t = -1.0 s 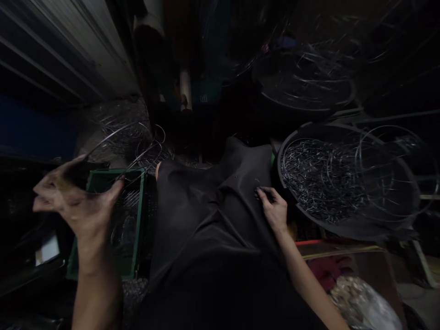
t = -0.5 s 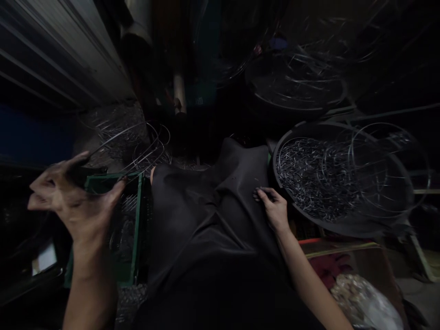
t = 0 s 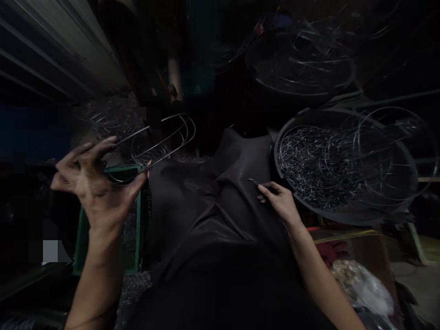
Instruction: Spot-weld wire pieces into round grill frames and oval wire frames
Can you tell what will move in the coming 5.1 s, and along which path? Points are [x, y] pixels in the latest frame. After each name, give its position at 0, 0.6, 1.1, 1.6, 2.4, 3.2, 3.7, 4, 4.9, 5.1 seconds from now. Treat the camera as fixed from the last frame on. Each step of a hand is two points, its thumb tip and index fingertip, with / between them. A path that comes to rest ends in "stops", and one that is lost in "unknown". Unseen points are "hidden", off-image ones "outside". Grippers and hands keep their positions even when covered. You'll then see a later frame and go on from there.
round wire grill frame: [151, 145] [158, 147] [166, 146] [187, 147] [157, 139] outside [172, 154] [200, 162] [187, 164] [195, 163]
short bent wire pieces: [256, 185] [257, 179] [255, 182] [260, 166] hidden hidden [225, 186] [226, 170] [191, 156] [195, 154]
left hand: [149, 170]/[113, 140] [153, 170]/[120, 141] [157, 167]/[136, 138] [170, 162]/[162, 136] [146, 159]/[132, 132] outside [156, 170]/[146, 144] [188, 170]/[182, 146] [176, 178]/[160, 148] [180, 172]/[179, 146]
right hand: [258, 186]/[259, 188] [260, 176]/[260, 171] [256, 186]/[258, 190] [260, 171]/[260, 169] [257, 121]/[263, 117] [170, 172]/[167, 171] [229, 186]/[231, 183] [225, 177]/[230, 173] [202, 172]/[185, 163] [203, 172]/[187, 165]

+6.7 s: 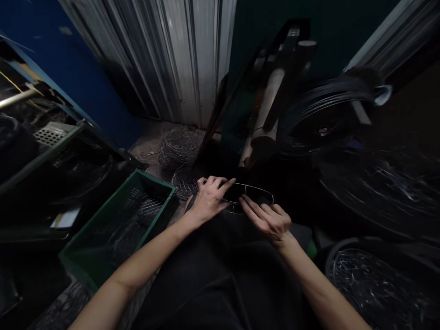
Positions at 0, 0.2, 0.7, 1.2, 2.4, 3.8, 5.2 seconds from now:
round wire grill frame: [245, 200] [245, 198] [247, 190] [251, 181] [251, 176] [238, 249] [196, 244]
short bent wire pieces: [245, 191] [246, 191] [246, 184] [250, 176] hidden hidden hidden
left hand: [228, 200]/[234, 179] [230, 201]/[233, 180] [230, 196]/[233, 175] [235, 188]/[236, 168] [231, 179]/[236, 163] [195, 232]/[193, 226] [193, 236]/[195, 229]
right hand: [250, 205]/[240, 197] [252, 204]/[239, 196] [251, 201]/[238, 192] [254, 193]/[242, 183] [251, 187]/[242, 180] [357, 269]/[354, 253] [227, 247]/[234, 252]

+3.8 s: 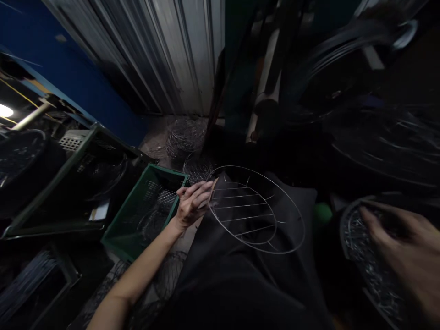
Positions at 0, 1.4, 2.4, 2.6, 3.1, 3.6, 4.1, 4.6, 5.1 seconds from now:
round wire grill frame: [253, 210] [214, 216] [222, 205] [224, 201] [247, 152] [241, 163] stops
short bent wire pieces: hidden hidden [267, 174] [268, 171] [267, 148] [289, 135] hidden hidden hidden
left hand: [212, 202]/[211, 195] [211, 209]/[212, 205] [220, 185]/[226, 188] [223, 182]/[227, 185] [228, 144]/[233, 146] [239, 149]/[248, 149] [238, 150]/[245, 148] [239, 146]/[243, 153] [240, 143]/[242, 151]
right hand: [369, 211]/[367, 200] [244, 214]/[250, 219] [271, 174]/[265, 177] [269, 168]/[265, 174] [264, 148]/[266, 151] [288, 134]/[295, 140] [270, 133]/[269, 129] [263, 131]/[266, 131] [262, 131]/[265, 131]

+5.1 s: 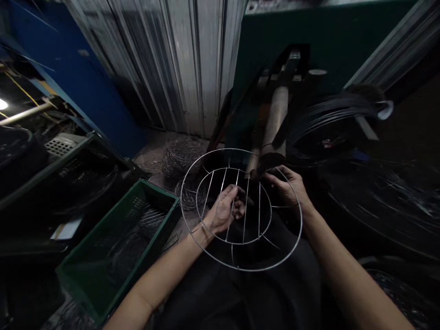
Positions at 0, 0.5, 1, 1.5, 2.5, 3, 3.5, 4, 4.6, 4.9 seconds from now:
short bent wire pieces: hidden [280, 207] hidden hidden hidden hidden hidden hidden [287, 234] [279, 206]
left hand: [242, 187]/[242, 193] [252, 190]/[253, 195] [239, 187]/[237, 189] [242, 188]/[238, 188] [241, 193]/[239, 192] [240, 187]/[239, 187] [239, 182]/[237, 182] [240, 181]/[237, 181] [235, 183]/[233, 186] [226, 183]/[223, 184]
right hand: [264, 175]/[267, 175] [285, 204]/[288, 195] [269, 186]/[272, 186] [270, 183]/[274, 184] [268, 184]/[272, 186] [268, 181]/[271, 183] [265, 176]/[268, 178] [264, 175]/[267, 176] [290, 237]/[289, 232] [281, 208]/[282, 200]

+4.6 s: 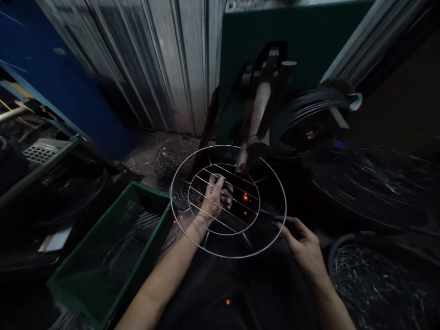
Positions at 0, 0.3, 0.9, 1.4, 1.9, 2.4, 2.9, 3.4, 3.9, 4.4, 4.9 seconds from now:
round wire grill frame: [226, 200] [224, 196] [220, 189] [220, 185] [222, 187] [219, 185] [224, 192] [233, 214] [235, 219] [227, 214] [230, 200]
short bent wire pieces: [275, 219] [267, 194] hidden hidden [267, 194] [264, 189] [261, 184] [258, 186] [259, 189] [264, 192] [265, 193]
left hand: [225, 176]/[223, 179] [216, 177]/[214, 179] [209, 171]/[208, 172] [209, 168]/[208, 170] [213, 172]/[213, 174] [206, 174]/[210, 176] [224, 183]/[211, 172] [219, 181]/[232, 180] [225, 182]/[238, 187] [218, 179]/[224, 184] [219, 162]/[223, 171]
right hand: [278, 222]/[277, 218] [269, 196]/[270, 189] [257, 173]/[257, 172] [254, 168]/[253, 167] [268, 198]/[272, 192] [260, 175]/[266, 170] [266, 184]/[268, 181] [260, 183]/[262, 182] [260, 184]/[262, 183] [268, 194]/[267, 190] [268, 195]/[264, 187]

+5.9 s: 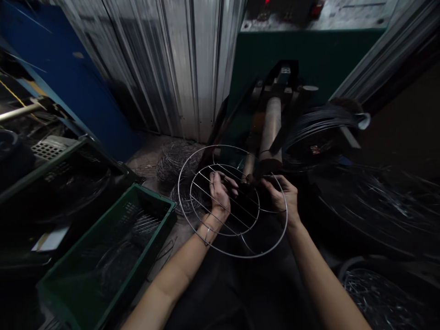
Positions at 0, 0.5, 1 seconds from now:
right hand: [262, 180]/[263, 179] [277, 194]/[281, 189] [270, 192]/[273, 191]

